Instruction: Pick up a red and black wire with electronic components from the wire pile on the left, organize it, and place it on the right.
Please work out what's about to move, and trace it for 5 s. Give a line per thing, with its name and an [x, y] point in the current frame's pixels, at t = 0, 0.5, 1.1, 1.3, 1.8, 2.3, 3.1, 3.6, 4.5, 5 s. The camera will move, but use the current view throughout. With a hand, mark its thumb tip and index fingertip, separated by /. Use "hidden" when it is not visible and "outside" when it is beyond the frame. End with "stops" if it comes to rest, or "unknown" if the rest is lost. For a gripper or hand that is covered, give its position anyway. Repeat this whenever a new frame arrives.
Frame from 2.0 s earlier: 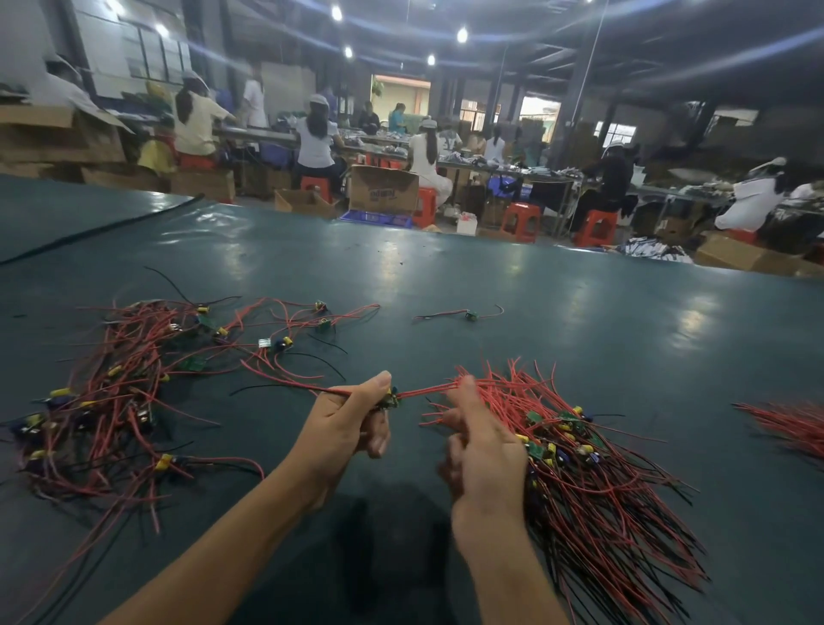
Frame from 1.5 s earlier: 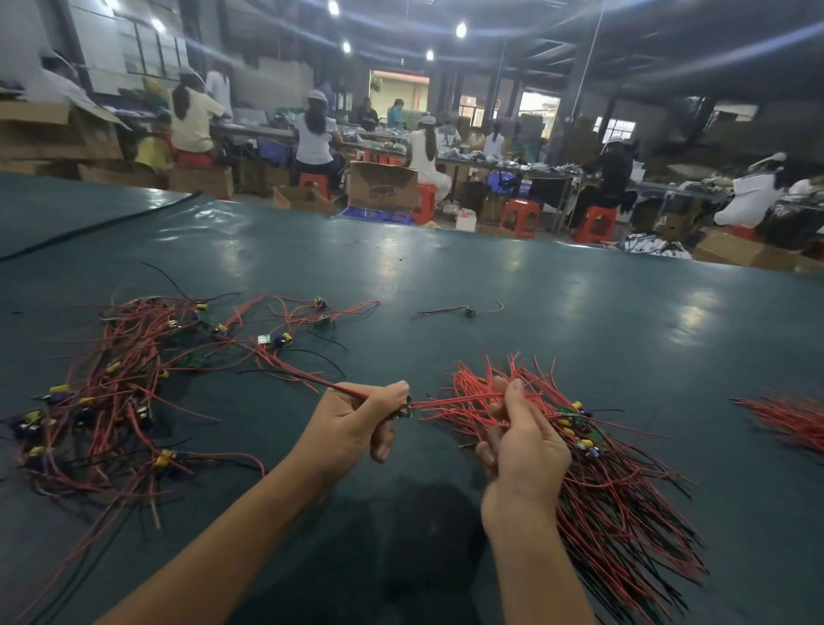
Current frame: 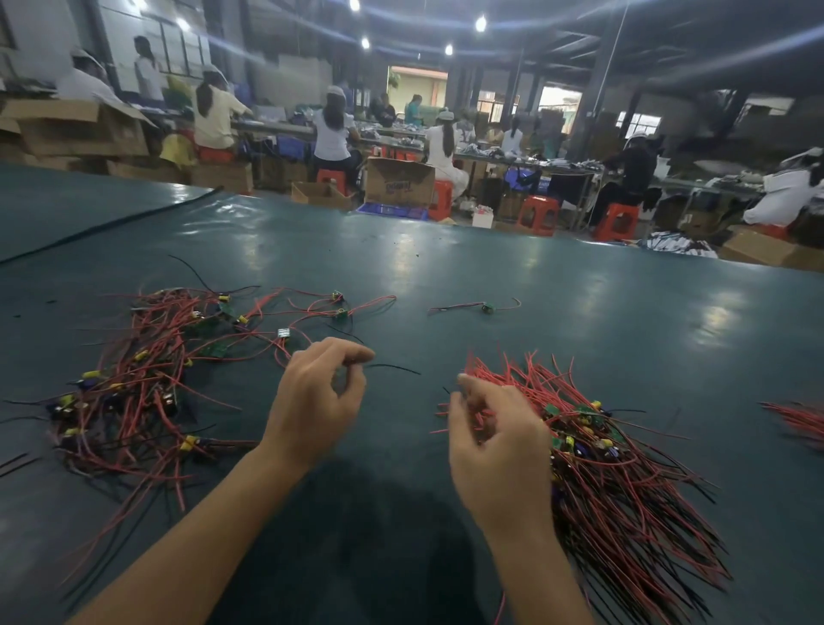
red and black wire with circuit board: [518, 443] [501, 464] stops
red and black wire with circuit board: [350, 362] [404, 419] [408, 401] [403, 377] [427, 401] [419, 408] [428, 395] [425, 399] [398, 371] [389, 372]
left hand: [356, 362]/[370, 359] [435, 409]/[442, 397] [411, 378]/[428, 408] [393, 363]/[406, 370] [420, 390]/[426, 386] [431, 379]/[430, 411] [437, 386]/[424, 403] [437, 393]/[430, 407] [397, 356]/[405, 372] [397, 356]/[417, 377]
right hand: [454, 392]/[457, 374] [414, 409]/[398, 422] [476, 381]/[453, 376] [472, 377]/[451, 395] [435, 389]/[425, 399] [436, 393]/[428, 407] [518, 379]/[500, 378] [443, 379]/[423, 410] [505, 368]/[480, 364] [445, 391]/[432, 392]

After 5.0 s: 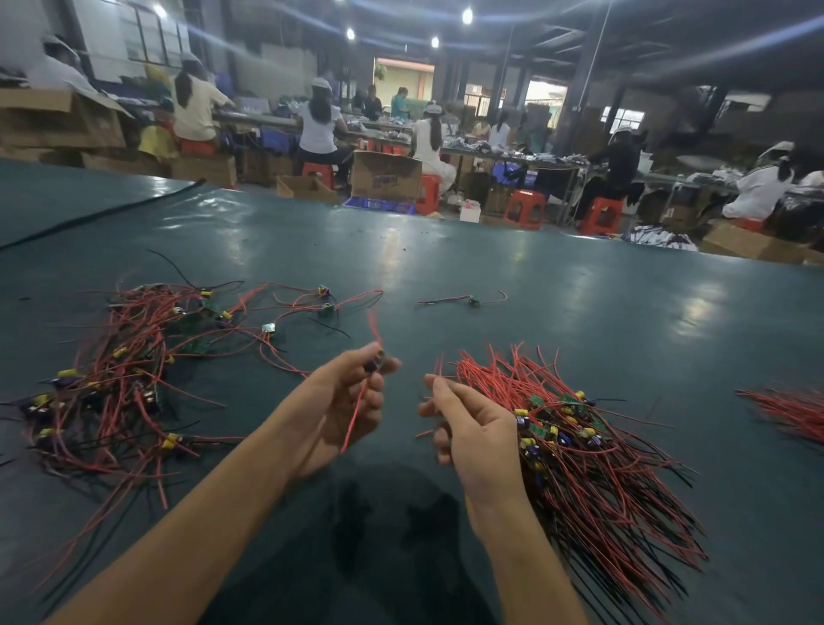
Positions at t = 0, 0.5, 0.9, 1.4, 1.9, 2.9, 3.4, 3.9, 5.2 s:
red and black wire with circuit board: [373, 363] [417, 382] [407, 392] [390, 384] [409, 398] [474, 399] [476, 418] hidden hidden
red and black wire with circuit board: [268, 329] [268, 329] [268, 329] [268, 329] [268, 329] [268, 329] [268, 329] [277, 340] [317, 354]
left hand: [382, 348]/[403, 369] [421, 404]/[419, 427] [415, 362]/[412, 421] [398, 359]/[375, 412] [424, 370]/[406, 428] [417, 425]/[398, 419] [333, 387]/[312, 350] [315, 389]/[319, 385] [309, 359]/[314, 349]
right hand: [431, 383]/[418, 384] [427, 373]/[404, 384] [417, 380]/[390, 399] [502, 368]/[484, 364] [434, 372]/[418, 382] [491, 374]/[468, 387] [450, 401]/[461, 387] [406, 422]/[411, 411] [404, 415]/[401, 417]

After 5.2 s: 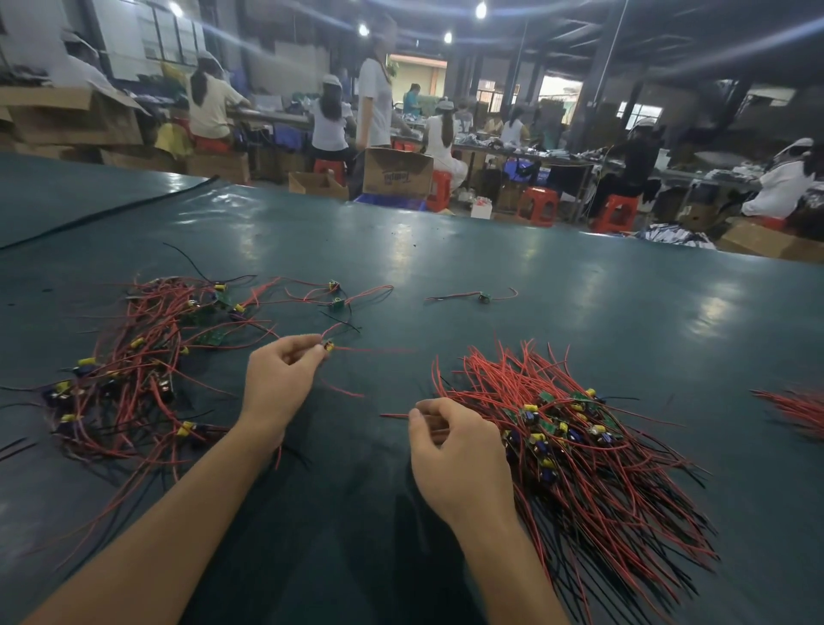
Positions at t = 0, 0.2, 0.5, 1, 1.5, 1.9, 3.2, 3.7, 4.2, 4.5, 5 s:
red and black wire with circuit board: [327, 345] [341, 323] [398, 341] [437, 378] [450, 387] [445, 392] [413, 392] [430, 387] [430, 402] [411, 391] [409, 377]
left hand: [319, 351]/[324, 341] [328, 337]/[337, 326] [366, 358]/[380, 347] [411, 397]/[432, 389] [408, 405]/[436, 397] [434, 378]/[422, 413] [436, 370]/[411, 420] [438, 374]/[438, 436] [452, 388]/[427, 440] [426, 365]/[410, 428] [431, 369]/[430, 400]
right hand: [412, 407]/[410, 409] [409, 405]/[406, 401] [426, 398]/[428, 366] [446, 368]/[435, 369] [453, 365]/[454, 384] [447, 368]/[453, 403] [525, 364]/[517, 380] [433, 372]/[422, 388] [525, 365]/[500, 370] [492, 358]/[468, 371] [453, 364]/[447, 381]

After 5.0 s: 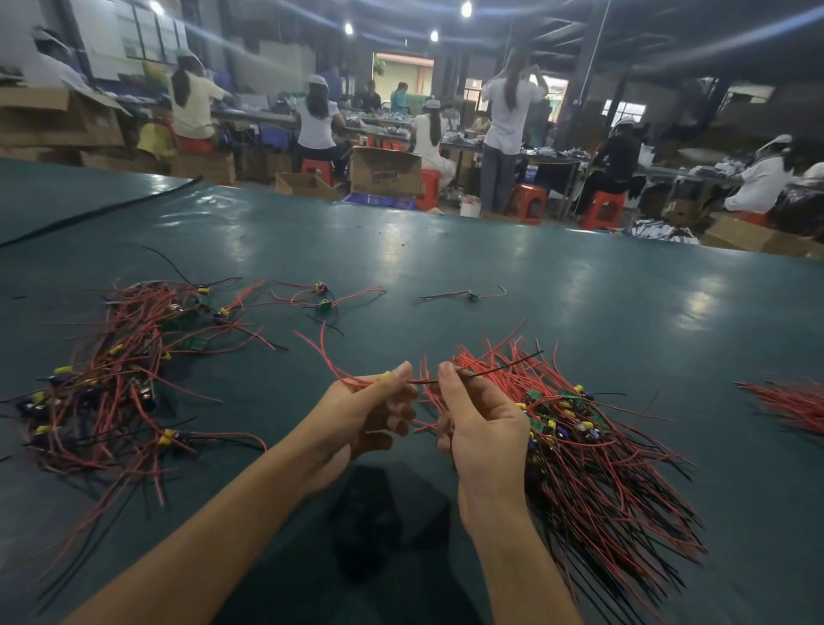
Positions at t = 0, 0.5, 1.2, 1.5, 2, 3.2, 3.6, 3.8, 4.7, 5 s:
red and black wire with circuit board: [391, 380] [357, 353] [393, 383] [414, 387] [407, 376] [380, 370] [391, 379] [394, 382] [411, 387] [394, 377]
left hand: [417, 370]/[417, 401] [361, 328]/[384, 366] [395, 358]/[398, 419] [440, 420]/[444, 438] [415, 359]/[441, 385] [391, 351]/[368, 397] [401, 358]/[383, 404] [402, 359]/[386, 401] [423, 366]/[420, 417] [404, 354]/[391, 400]
right hand: [440, 365]/[433, 382] [396, 390]/[392, 381] [428, 365]/[397, 380] [449, 362]/[421, 377] [408, 373]/[402, 370] [468, 361]/[449, 353] [496, 354]/[471, 358] [505, 357]/[480, 353] [426, 368]/[412, 376] [499, 363]/[487, 370]

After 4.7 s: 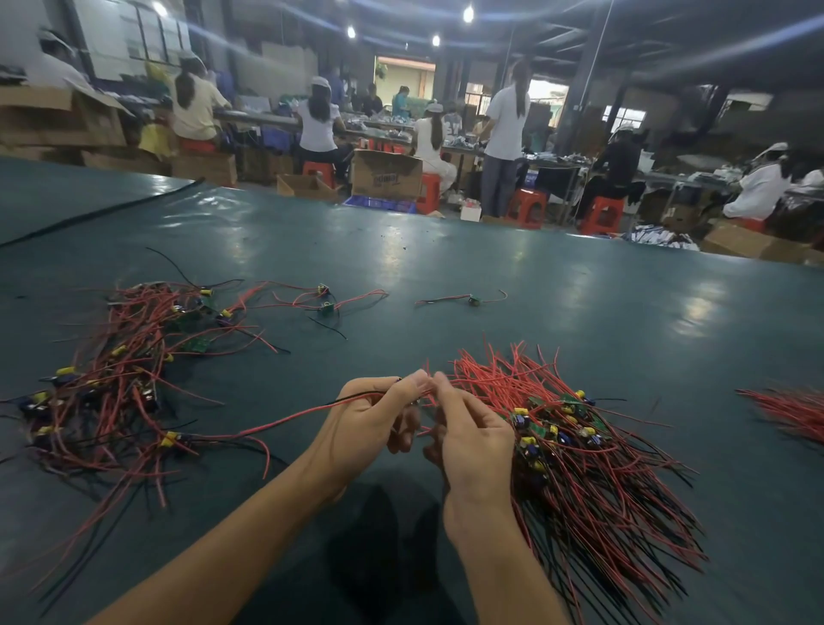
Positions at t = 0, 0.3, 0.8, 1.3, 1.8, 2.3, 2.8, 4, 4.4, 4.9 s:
red and black wire with circuit board: [415, 392] [398, 382] [389, 373] [480, 416] [460, 420] hidden hidden hidden hidden hidden
red and black wire with circuit board: hidden hidden hidden hidden hidden hidden hidden hidden [283, 350] [363, 334]
tangled pile of red and black wires: [125, 372] [125, 372] [125, 372] [125, 372] [125, 372] [121, 367] [175, 362] [200, 379] stops
left hand: [427, 371]/[424, 422] [408, 359]/[395, 405] [412, 358]/[407, 408] [437, 425]/[428, 428] [372, 375]/[368, 368] [221, 371]/[174, 353] [253, 377]/[261, 355] [309, 378]/[300, 337] [275, 364]/[280, 346] [346, 348]/[351, 317]
right hand: [430, 373]/[416, 381] [502, 368]/[491, 376] [467, 363]/[440, 385] [480, 379]/[463, 399] [432, 418]/[446, 383] [415, 410]/[421, 389] [412, 405]/[415, 390] [409, 407]/[410, 397] stops

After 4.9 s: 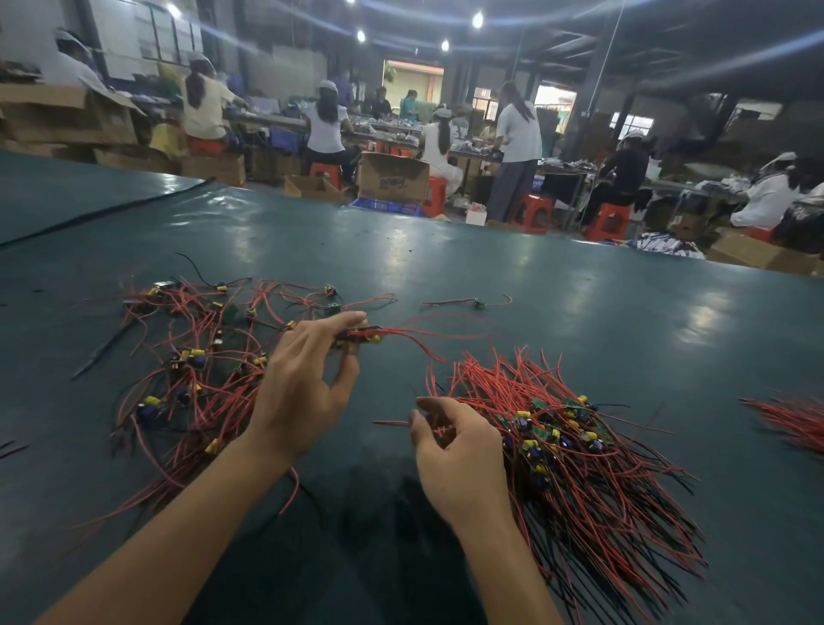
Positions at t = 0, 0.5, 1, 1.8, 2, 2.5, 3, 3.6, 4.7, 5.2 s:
red and black wire with circuit board: [369, 335] [415, 387] [464, 376] [433, 387] [410, 390] [404, 401] [397, 385] [398, 389] [416, 384] [399, 393]
red and black wire with green board: [345, 338] [388, 387] [337, 348] stops
left hand: [353, 348]/[359, 318] [396, 393]/[413, 372] [331, 361]/[326, 312] [428, 399]/[418, 423] [412, 368]/[409, 418] [425, 391]/[402, 429] [410, 370]/[398, 415] [422, 377]/[395, 414] [416, 397]/[423, 429] [409, 367]/[399, 420]
right hand: [415, 407]/[415, 396] [421, 386]/[411, 385] [477, 372]/[471, 377] [451, 375]/[445, 399] [424, 380]/[416, 406] [478, 375]/[459, 380] [459, 367]/[439, 391] [518, 376]/[491, 379] [432, 375]/[410, 394] [446, 379]/[427, 387]

